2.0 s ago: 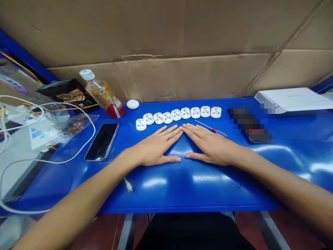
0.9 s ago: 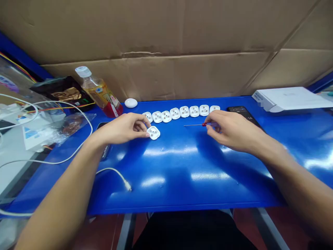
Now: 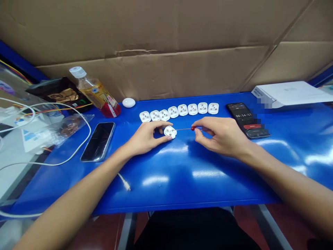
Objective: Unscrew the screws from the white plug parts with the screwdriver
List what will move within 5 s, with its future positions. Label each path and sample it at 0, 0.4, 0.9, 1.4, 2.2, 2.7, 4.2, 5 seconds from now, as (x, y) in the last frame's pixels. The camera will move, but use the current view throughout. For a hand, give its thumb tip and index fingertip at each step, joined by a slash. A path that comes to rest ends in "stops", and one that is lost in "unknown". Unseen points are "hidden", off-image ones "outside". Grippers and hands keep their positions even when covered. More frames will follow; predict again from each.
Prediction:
left hand: (173, 138)/(174, 126) (178, 143)/(177, 130) stops

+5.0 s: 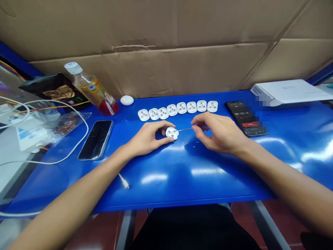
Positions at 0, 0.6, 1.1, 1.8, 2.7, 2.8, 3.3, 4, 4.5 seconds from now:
red-handled screwdriver: (193, 128) (192, 118) (194, 117) (188, 129) (187, 126) (187, 125) (187, 128) stops
left hand: (176, 140)/(175, 128) (175, 134)/(178, 123) (176, 127)/(181, 123) (175, 138)/(176, 126) (178, 139)/(178, 128) stops
right hand: (195, 128)/(193, 126) (195, 121)/(191, 117) (196, 119)/(191, 112) (192, 130)/(188, 129) (189, 125)/(188, 126) (191, 126)/(186, 126) (190, 131)/(184, 125) (193, 127)/(189, 126) (193, 131)/(188, 126)

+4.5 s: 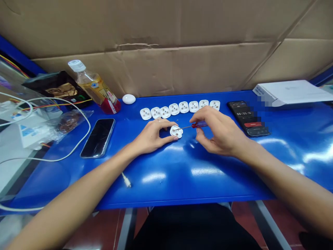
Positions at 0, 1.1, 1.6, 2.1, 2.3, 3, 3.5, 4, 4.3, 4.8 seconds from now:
red-handled screwdriver: (192, 126) (192, 127) (198, 128) (196, 130) (197, 121) (196, 117) (200, 129) (202, 129) (199, 129) (193, 135)
left hand: (180, 138)/(180, 128) (179, 138)/(180, 127) (179, 139)/(180, 126) (179, 139)/(180, 126) (179, 136)/(178, 120) (179, 127)/(182, 122) (179, 140)/(178, 125) (179, 142)/(179, 124) (180, 140)/(179, 126) (180, 139)/(178, 127)
right hand: (196, 130)/(191, 125) (195, 130)/(192, 124) (202, 129)/(199, 132) (200, 131)/(198, 134) (202, 122)/(199, 123) (199, 119)/(195, 118) (205, 129)/(202, 132) (201, 130)/(198, 133) (200, 130)/(196, 132) (192, 138)/(195, 138)

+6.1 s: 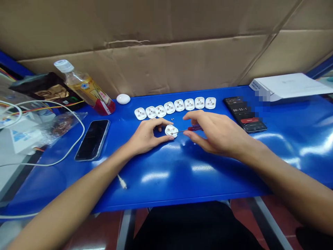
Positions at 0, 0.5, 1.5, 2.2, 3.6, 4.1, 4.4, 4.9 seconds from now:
white square plug part: (171, 131) (171, 131) (171, 132) (172, 132) (172, 133) (163, 128) (125, 109) (129, 117)
red-handled screwdriver: (188, 129) (188, 131) (189, 131) (191, 128) (191, 115) (190, 118) (190, 120) (191, 121)
left hand: (175, 138)/(173, 126) (175, 138)/(173, 126) (175, 138)/(173, 126) (175, 139)/(174, 126) (170, 123)/(174, 119) (164, 122)/(164, 121) (128, 103)/(129, 101) (136, 109)/(136, 103)
right hand: (189, 132)/(184, 124) (191, 132)/(184, 128) (191, 132)/(184, 126) (196, 131)/(190, 132) (194, 118)/(189, 116) (193, 121)/(189, 120) stops

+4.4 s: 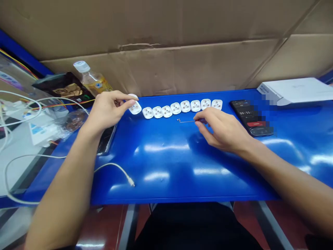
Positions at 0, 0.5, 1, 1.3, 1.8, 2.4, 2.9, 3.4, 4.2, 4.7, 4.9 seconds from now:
white square plug part: (135, 108) (137, 116) stops
white square plug part: (148, 112) (148, 112) (152, 117) (171, 131) (174, 130) (180, 133) stops
red-handled screwdriver: (197, 121) (198, 121) (198, 122) (196, 124) (194, 130) (198, 130) (194, 130) (196, 130) (197, 128) stops
left hand: (138, 102)/(138, 100) (144, 108)/(144, 103) (152, 114)/(151, 111) (171, 128)/(169, 121) (173, 138)/(175, 124) (181, 142)/(178, 129) stops
right hand: (198, 124)/(195, 122) (199, 124)/(195, 122) (199, 124)/(195, 121) (200, 127)/(195, 128) (195, 133)/(190, 134) (194, 131)/(201, 134) (194, 134)/(190, 132) (197, 135)/(188, 130) (198, 130)/(194, 123) (200, 127)/(194, 121) (196, 131)/(193, 118)

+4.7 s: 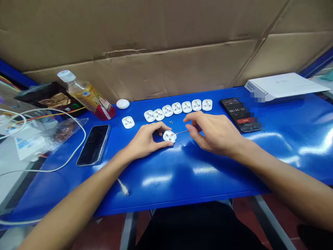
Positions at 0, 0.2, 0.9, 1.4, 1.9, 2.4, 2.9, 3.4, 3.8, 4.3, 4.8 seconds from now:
red-handled screwdriver: (189, 131) (188, 130) (188, 129) (188, 130) (190, 135) (190, 134) (191, 125) (191, 135) (191, 124) (190, 123) (190, 126)
left hand: (175, 145)/(171, 132) (175, 145)/(171, 131) (175, 145)/(171, 131) (175, 145)/(172, 132) (175, 145)/(173, 133) (175, 144)/(173, 132) (172, 138)/(172, 124) (175, 146)/(174, 126) (174, 139)/(174, 127) (176, 135)/(177, 126) (173, 148)/(173, 127)
right hand: (189, 129)/(184, 123) (186, 133)/(182, 121) (191, 131)/(185, 123) (188, 130)/(186, 125) (187, 133)/(185, 125) (188, 134)/(189, 131) (189, 126)/(192, 124) (188, 135)/(188, 133) (188, 125)/(188, 122) (188, 124)/(188, 120) (187, 129)/(191, 124)

